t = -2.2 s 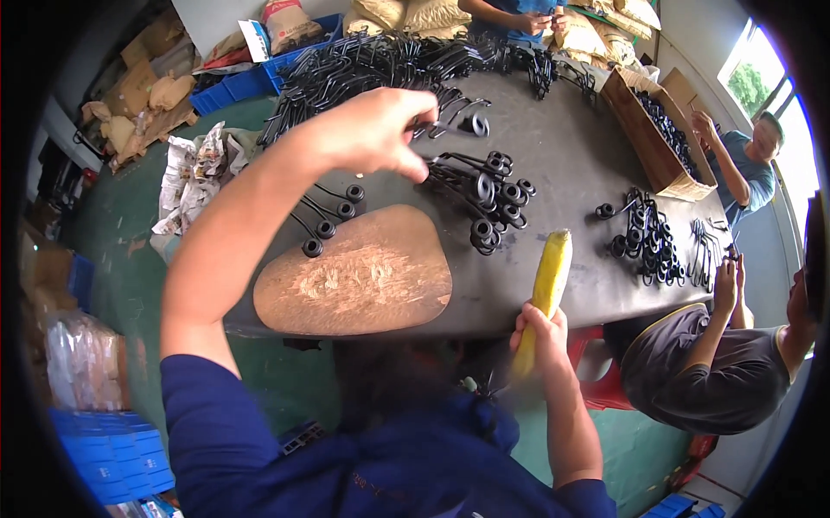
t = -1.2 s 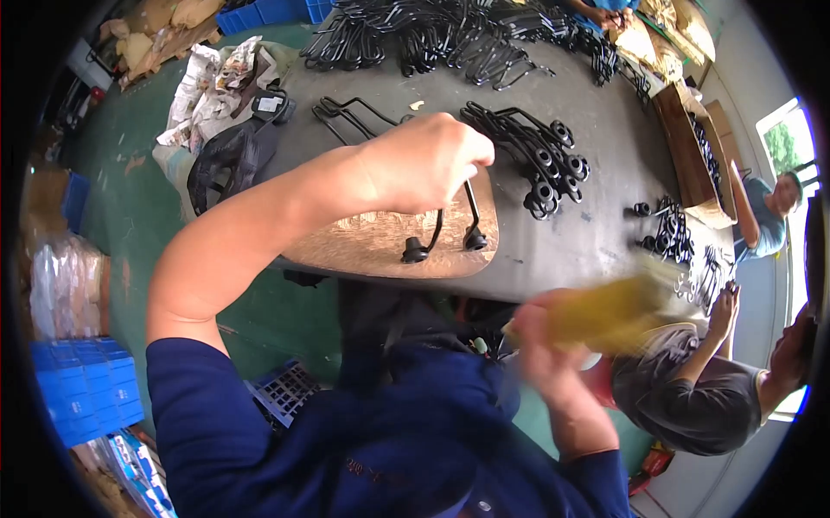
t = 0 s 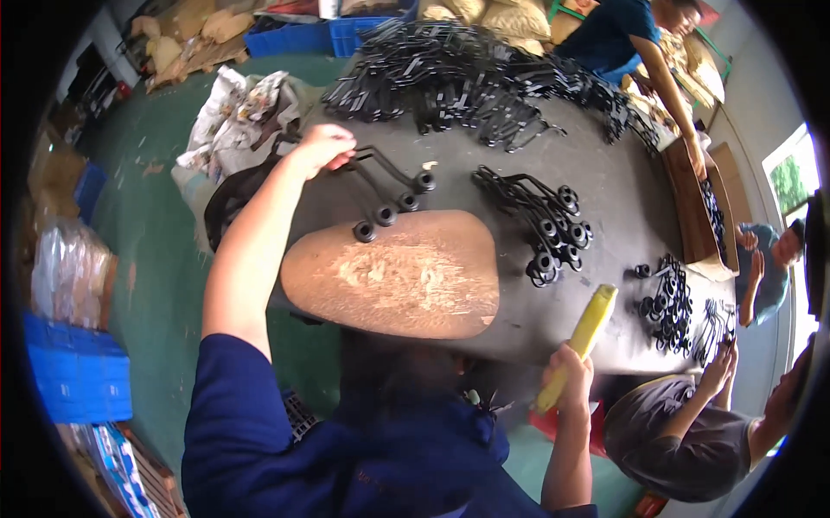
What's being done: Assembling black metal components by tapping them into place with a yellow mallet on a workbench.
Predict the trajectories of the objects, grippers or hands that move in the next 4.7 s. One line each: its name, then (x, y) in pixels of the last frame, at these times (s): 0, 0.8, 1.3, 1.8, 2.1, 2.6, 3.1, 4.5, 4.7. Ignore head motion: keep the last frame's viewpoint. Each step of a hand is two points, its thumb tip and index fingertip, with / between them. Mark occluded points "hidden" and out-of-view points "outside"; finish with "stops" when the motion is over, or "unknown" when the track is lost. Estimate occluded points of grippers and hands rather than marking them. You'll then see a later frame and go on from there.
yellow mallet: (582, 341) (576, 338) (590, 325) (529, 316) (451, 344) (577, 334) (579, 334) (666, 394) (492, 339)
black wire bracket with two end caps: hidden (535, 199) (475, 273) (466, 261) (477, 258) (388, 163) (384, 183) hidden hidden
left hand: (352, 143)/(351, 142) (528, 162)/(525, 164) (489, 258)/(496, 251) (493, 228)/(486, 227) (496, 211)/(482, 213) (353, 101)/(351, 106) (378, 131)/(378, 128) (480, 263)/(495, 256) (485, 259)/(504, 255)
right hand: (564, 346)/(562, 350) (555, 349)/(551, 352) (558, 349)/(563, 341) (499, 377)/(504, 372) (453, 383)/(466, 370) (557, 346)/(559, 346) (563, 341)/(560, 345) (597, 382)/(605, 357) (488, 364)/(499, 357)

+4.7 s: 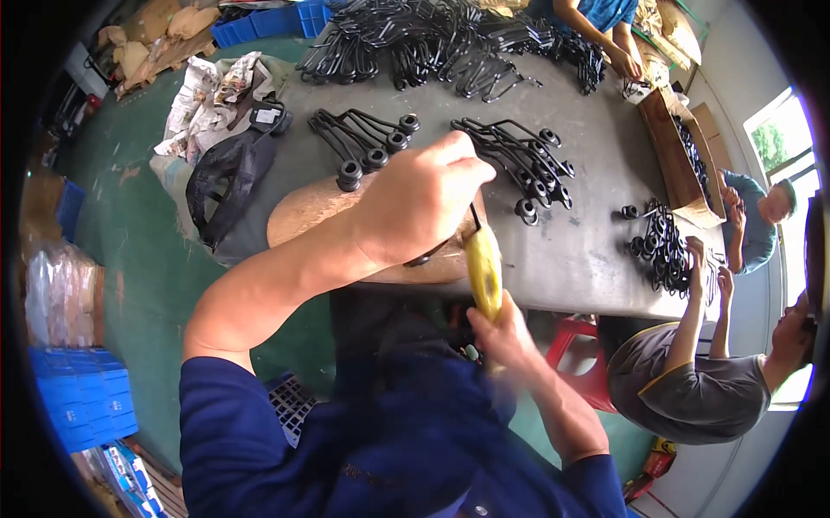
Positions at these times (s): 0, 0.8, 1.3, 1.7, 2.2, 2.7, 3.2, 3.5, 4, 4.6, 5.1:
yellow mallet: (486, 281) (557, 271) (571, 276) (572, 275) (572, 275) (665, 286) (560, 307) (499, 271) (569, 274) stops
black wire bracket with two end caps: (464, 218) (404, 141) (352, 145) hidden hidden hidden hidden hidden hidden hidden hidden
black wire bracket with two end caps: hidden hidden hidden (517, 144) (597, 140) (460, 198) (455, 202) (451, 190) (355, 134) hidden hidden
left hand: (468, 184)/(487, 177) (386, 75)/(391, 67) (312, 110)/(311, 107) (494, 129)/(478, 126) (598, 104)/(589, 100) (480, 163)/(461, 158) (471, 147)/(461, 148) (459, 128)/(452, 133) (314, 96)/(309, 104) (349, 88)/(345, 83) (464, 131)/(459, 130)
right hand: (486, 307)/(496, 300) (527, 314)/(534, 302) (553, 285)/(552, 290) unknown

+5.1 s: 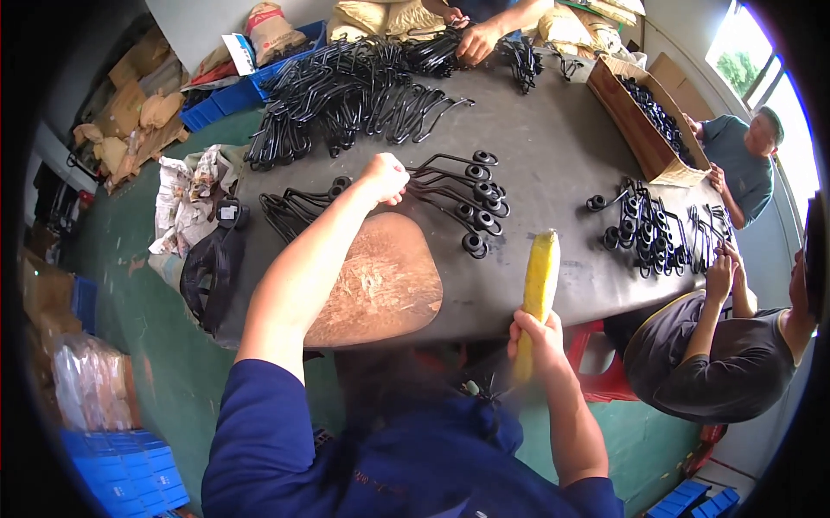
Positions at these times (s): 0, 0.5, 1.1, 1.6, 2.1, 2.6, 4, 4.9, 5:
yellow mallet: (537, 295) (537, 297) (534, 273) (498, 293) (466, 308) (517, 293) (460, 252) (368, 291) (396, 303)
black wire bracket with two end caps: (447, 170) (448, 162) (365, 287) (361, 283) (357, 269) (294, 207) hidden hidden hidden
small bunch of capped black wire brackets: hidden hidden hidden hidden hidden (320, 215) outside hidden hidden
left hand: (407, 177)/(404, 176) (416, 157)/(410, 150) (369, 247)/(368, 238) (365, 233)/(359, 228) (347, 217)/(344, 215) (263, 176)/(264, 180) outside outside/(362, 517) (348, 493)/(357, 493)
right hand: (518, 312)/(517, 318) (519, 312)/(518, 319) (502, 312)/(504, 302) (442, 364)/(445, 351) (449, 365)/(459, 352) (500, 313)/(504, 315) (449, 275)/(452, 261) (384, 319)/(381, 300) (411, 329)/(403, 314)

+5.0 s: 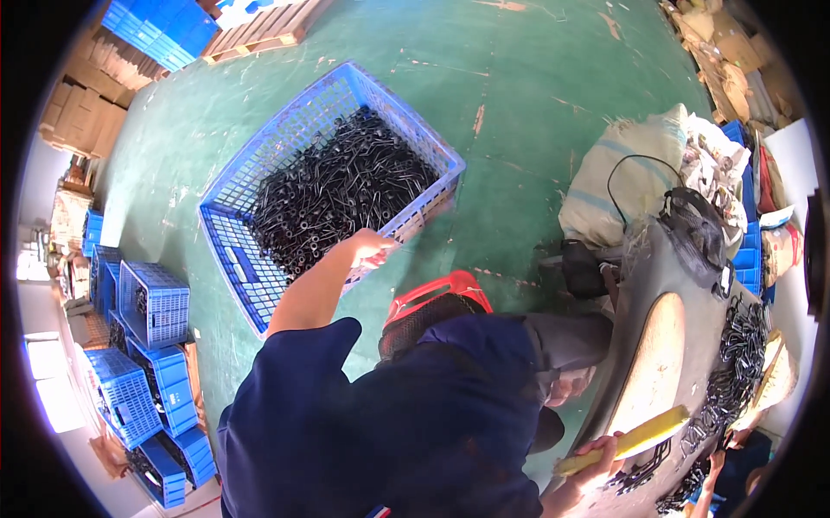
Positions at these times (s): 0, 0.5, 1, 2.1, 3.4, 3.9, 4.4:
yellow mallet: (632, 442) (569, 508) (554, 517) outside (593, 457) (565, 509) (566, 509)
black wire bracket with two end caps: hidden (661, 456) (647, 451) (677, 457) (678, 447) (687, 343) (699, 367)
left hand: (392, 240)/(387, 247) (591, 257)/(598, 248) (665, 424)/(663, 416) (685, 455)/(692, 453) (690, 435)/(696, 430) (708, 304)/(707, 302) (659, 429)/(659, 422)
right hand: (612, 448)/(616, 435) (564, 493)/(565, 492) (555, 511)/(551, 505) outside (563, 463)/(563, 461) (562, 498)/(556, 497) (564, 498)/(557, 497)

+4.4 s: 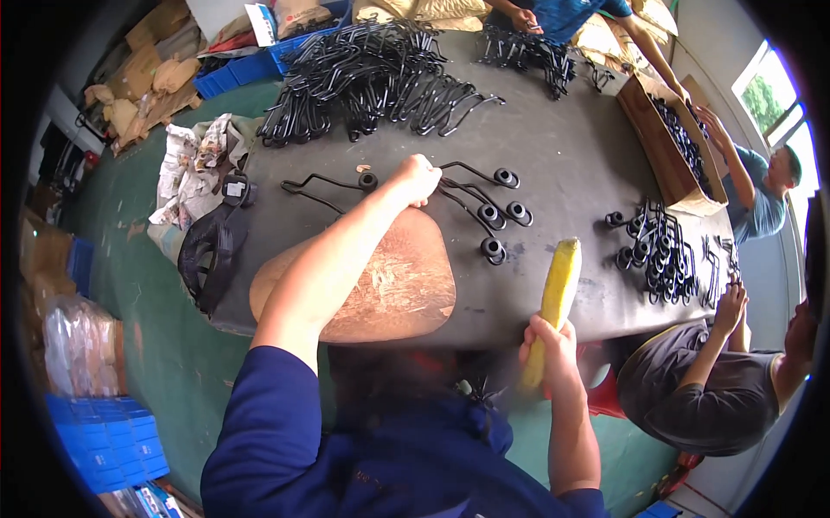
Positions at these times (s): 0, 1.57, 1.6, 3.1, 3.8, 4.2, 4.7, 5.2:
yellow mallet: (555, 304) (409, 345) (412, 352) (555, 305) (555, 303) (620, 404) (525, 396) (579, 380)
black wire bracket with two end caps: (469, 183) (362, 305) (355, 307) hidden hidden hidden hidden hidden
black wire bracket with two end caps: (479, 212) (479, 212) (479, 212) (473, 185) (405, 279) (399, 279) (407, 265) (401, 263)
left hand: (441, 176)/(434, 178) (408, 228)/(403, 221) (407, 229)/(400, 223) (440, 184)/(446, 151) (404, 254)/(408, 242) (395, 252)/(394, 246) (399, 232)/(399, 231) (388, 230)/(391, 225)
right hand: (535, 319)/(534, 327) (430, 388)/(433, 369) (429, 392)/(434, 373) (535, 316)/(535, 319) (533, 316)/(534, 316) (497, 392)/(502, 378) (420, 389)/(425, 372) (461, 399)/(467, 391)

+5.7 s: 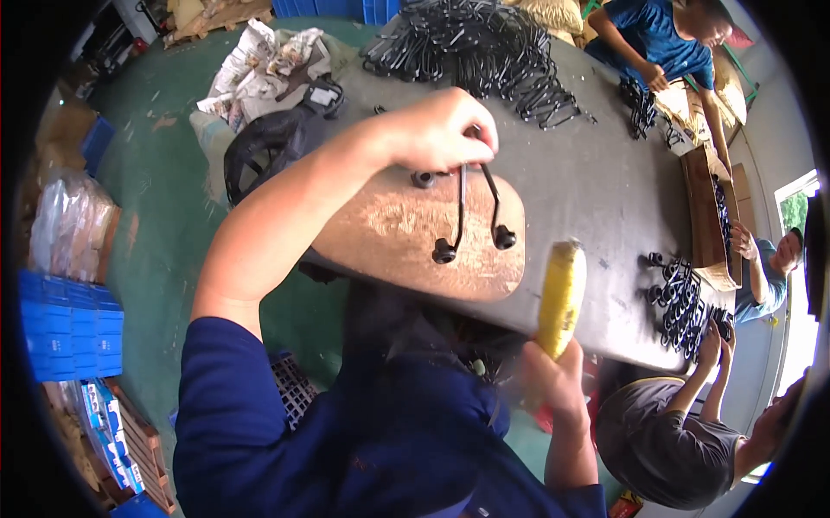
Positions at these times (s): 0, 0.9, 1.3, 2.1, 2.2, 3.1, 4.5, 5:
yellow mallet: (559, 307) (580, 305) (666, 315) (704, 331) (704, 339) (647, 291) (645, 339) (636, 371)
black wire bracket with two end caps: (477, 201) (414, 131) hidden hidden hidden hidden hidden hidden
large bunch of capped black wire brackets: (678, 302) (678, 302) (678, 302) (670, 303) (671, 308) (593, 219) (572, 202) (572, 202)
left hand: (484, 151)/(485, 151) (439, 87)/(434, 78) (652, 258)/(656, 231) (661, 284)/(667, 255) (661, 287)/(668, 259) (558, 171)/(571, 153) (523, 212)/(519, 210) (524, 195)/(517, 193)
right hand: (529, 343)/(535, 338) (556, 316)/(555, 316) (648, 339)/(657, 332) (695, 344)/(703, 343) (694, 351)/(703, 348) (641, 297)/(644, 293) (573, 358)/(589, 333) (533, 356)/(541, 343)

